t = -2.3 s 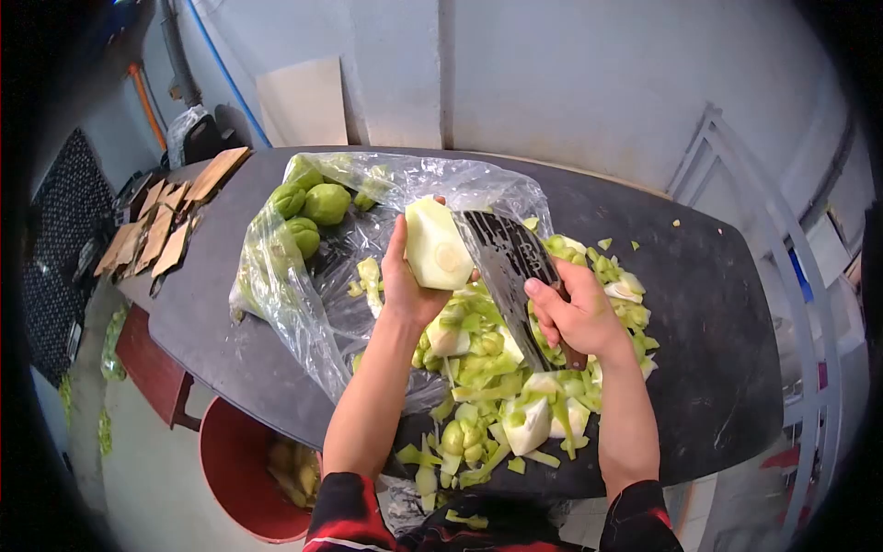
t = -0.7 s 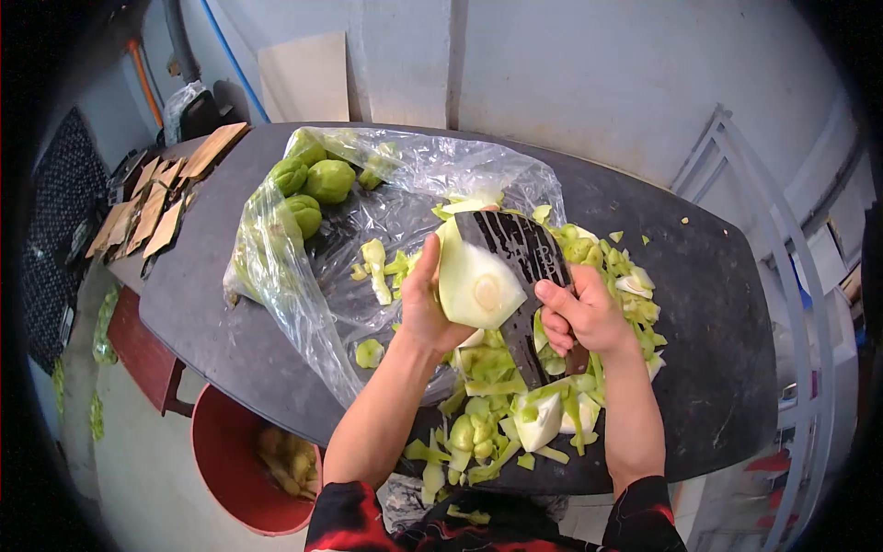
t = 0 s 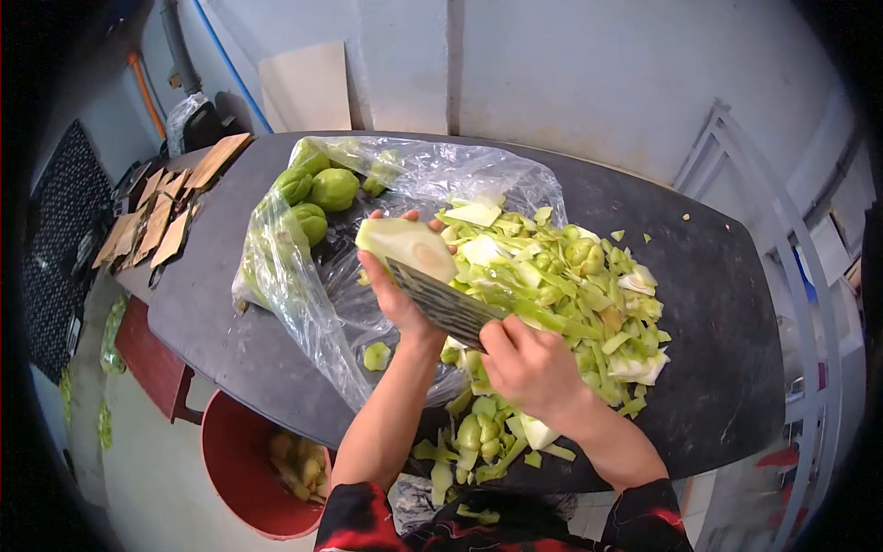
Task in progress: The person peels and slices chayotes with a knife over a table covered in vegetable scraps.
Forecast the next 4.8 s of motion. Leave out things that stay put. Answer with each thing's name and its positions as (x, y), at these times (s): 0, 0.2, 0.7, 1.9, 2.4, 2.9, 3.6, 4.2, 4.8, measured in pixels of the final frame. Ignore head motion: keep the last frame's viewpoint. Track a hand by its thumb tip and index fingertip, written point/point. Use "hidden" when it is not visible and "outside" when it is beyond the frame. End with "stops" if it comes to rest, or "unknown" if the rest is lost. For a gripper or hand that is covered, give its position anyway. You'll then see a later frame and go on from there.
cleaver with dark patterned blade: (444, 304) (438, 312) (441, 309) (523, 263) (525, 269) (528, 270) (530, 271) (523, 276) (527, 265)
peeled pale chayote half: (407, 250) (402, 253) (420, 257) (435, 250) (449, 255) (452, 259) (460, 262) (445, 256) (466, 263)
left hand: (356, 254)/(383, 214) (349, 261)/(370, 217) (368, 261)/(393, 219) (384, 230)/(430, 213) (411, 220)/(455, 210) (417, 221)/(460, 213) (422, 222)/(464, 215) (401, 219)/(444, 206) (426, 226)/(465, 222)
right hand: (492, 350)/(496, 340) (490, 350)/(488, 340) (488, 347)/(488, 336) (535, 284)/(539, 287) (537, 284)/(547, 289) (540, 283)/(548, 287) (542, 283)/(553, 291) (534, 291)/(542, 292) (539, 285)/(546, 291)

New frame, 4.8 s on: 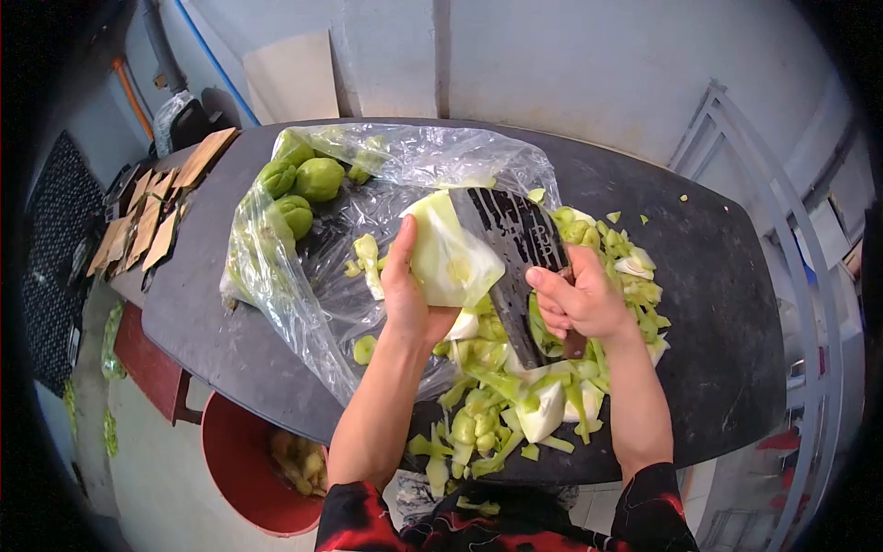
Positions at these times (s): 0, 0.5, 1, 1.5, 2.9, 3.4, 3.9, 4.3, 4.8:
cleaver with dark patterned blade: (516, 253) (509, 247) (488, 252) (422, 326) (430, 306) (430, 298) (440, 273) (477, 253) (517, 249)
peeled pale chayote half: (450, 253) (462, 259) (405, 236) (376, 245) (416, 250) (423, 252) (448, 253) (455, 266) (431, 246)
left hand: (406, 215)/(448, 209) (420, 221)/(465, 218) (342, 214)/(387, 177) (310, 251)/(345, 206) (352, 251)/(388, 216) (360, 253)/(397, 217) (397, 245)/(421, 214) (407, 230)/(439, 208) (376, 218)/(421, 195)
right hand: (529, 274)/(538, 280) (517, 275)/(536, 283) (522, 296)/(531, 289) (467, 353)/(469, 345) (473, 345)/(475, 332) (472, 338)/(476, 327) (484, 323)/(489, 310) (514, 298)/(521, 286) (543, 286)/(545, 277)

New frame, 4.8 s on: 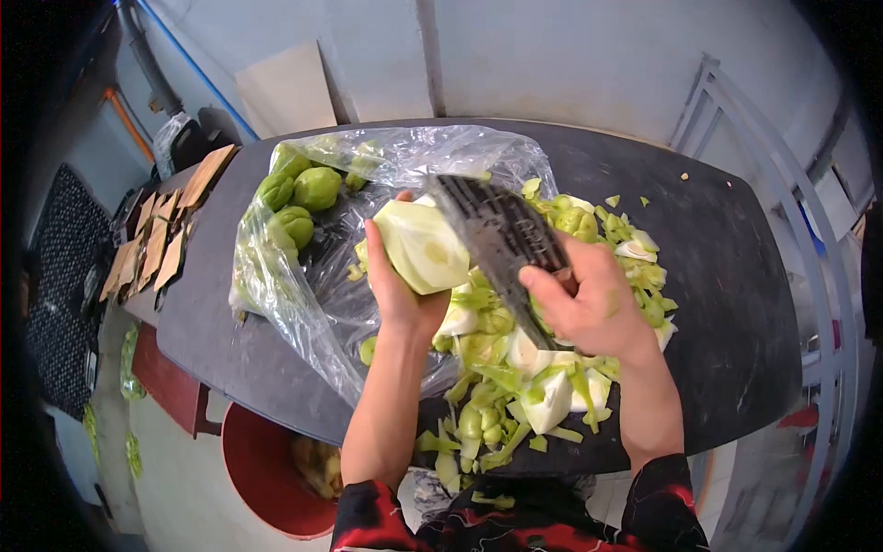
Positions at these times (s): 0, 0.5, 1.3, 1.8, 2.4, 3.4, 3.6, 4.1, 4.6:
cleaver with dark patterned blade: (501, 241) (512, 249) (487, 243) (476, 251) (538, 190) (595, 185) (612, 232) (593, 299) (602, 304)
peeled pale chayote half: (421, 246) (418, 257) (446, 267) (446, 274) (403, 246) (306, 339) (245, 431) hidden hidden
left hand: (365, 223)/(408, 196) (355, 218)/(420, 199) (386, 223)/(458, 218) (405, 222)/(434, 227) (357, 225)/(401, 208) (283, 332)/(296, 292) (248, 431)/(222, 409) (312, 456)/(315, 459) (321, 275)/(318, 250)
right hand: (528, 278)/(531, 268) (533, 262)/(544, 266) (504, 264)/(520, 280) (490, 271)/(502, 283) (539, 221)/(544, 225) (618, 235)/(639, 240) (632, 265)/(652, 267) (622, 334)/(633, 328) (633, 337)/(643, 335)

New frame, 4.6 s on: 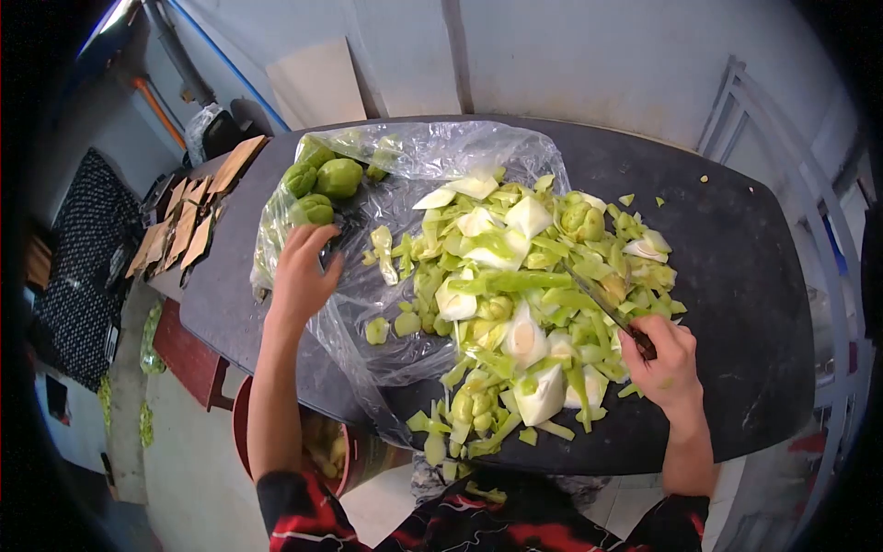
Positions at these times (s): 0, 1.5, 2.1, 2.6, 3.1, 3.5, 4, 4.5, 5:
cleaver with dark patterned blade: (596, 297) (573, 306) (491, 298) (534, 243) (473, 294) (450, 310) (487, 271) (530, 225) (525, 241)
whole green chayote: hidden (343, 209) (477, 249) (440, 274) (437, 241) (454, 251) (433, 256) (438, 261) (406, 237)
left hand: (331, 254)/(330, 232) (321, 211)/(327, 190) (481, 302)/(460, 247) (457, 303)/(442, 244) (406, 228)/(449, 227) (419, 227)/(463, 230) (399, 229)/(438, 221) (409, 231)/(443, 228) (383, 229)/(410, 216)
right hand: (626, 333)/(636, 331) (603, 345)/(615, 333) (542, 327)/(541, 315) (579, 275)/(579, 276) (521, 309)/(515, 305) (492, 323)/(487, 320) (512, 286)/(511, 281) (563, 249)/(562, 246) (565, 279)/(566, 277)

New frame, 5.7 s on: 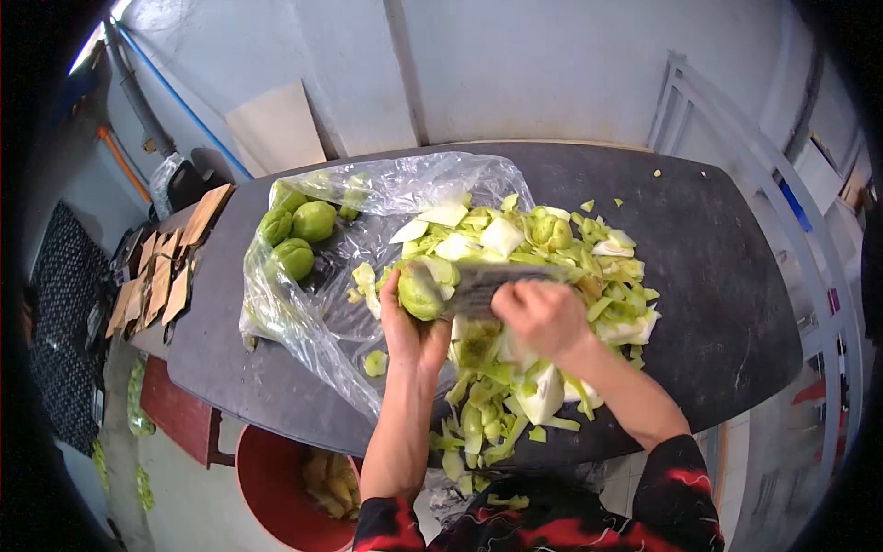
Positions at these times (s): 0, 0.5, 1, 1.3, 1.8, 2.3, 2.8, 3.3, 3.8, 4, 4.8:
cleaver with dark patterned blade: (477, 291) (507, 247) (491, 282) (474, 309) (503, 281) (504, 275) (505, 272) (520, 239) (507, 257) (503, 261) (474, 327)
whole green chayote: (424, 288) (417, 268) (456, 310) (450, 269) (458, 294) (460, 294) (452, 291) (448, 290) (433, 290) (428, 289) (431, 278)
left hand: (387, 271)/(413, 254) (371, 272)/(401, 253) (456, 295)/(460, 269) (448, 294)/(463, 284) (484, 311)/(464, 266) (488, 319)/(467, 267) (473, 306)/(461, 270) (434, 267)/(452, 273) (393, 265)/(445, 267) (383, 269)/(441, 265) (399, 271)/(439, 259)
right hand: (511, 306)/(509, 302) (553, 282)/(554, 282) (534, 298)/(533, 293) (527, 317)/(520, 311) (542, 294)/(543, 294) (548, 292)/(553, 294) (532, 288)/(536, 293) (546, 274)/(553, 271) (541, 286)/(552, 283) (536, 288)/(553, 289) (525, 332)/(520, 324)

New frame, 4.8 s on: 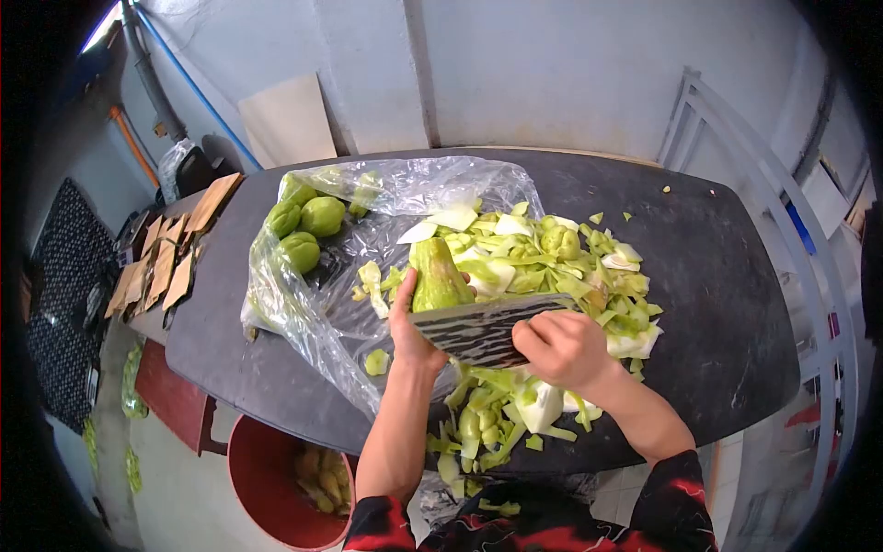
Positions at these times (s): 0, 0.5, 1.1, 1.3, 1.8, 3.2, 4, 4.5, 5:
cleaver with dark patterned blade: (480, 333) (465, 347) (504, 265) (489, 270) (446, 338) (475, 286) (478, 275) (457, 332) (469, 314)
whole green chayote: (439, 282) (452, 289) (444, 300) (432, 290) (434, 281) (431, 292) (437, 302) (438, 293) (433, 294)
left hand: (407, 272)/(448, 263) (416, 276)/(461, 270) (414, 273)/(452, 267) (402, 272)/(433, 264) (401, 271)/(436, 259) (391, 279)/(420, 264) (400, 283)/(441, 269) (406, 287)/(444, 275) (401, 291)/(435, 272)
right hand: (530, 340)/(526, 332) (514, 353)/(512, 346) (543, 284)/(541, 280) (535, 292)/(534, 289) (496, 340)/(491, 339) (519, 306)/(515, 303) (524, 306)/(526, 301) (504, 337)/(499, 334) (517, 330)/(516, 326)

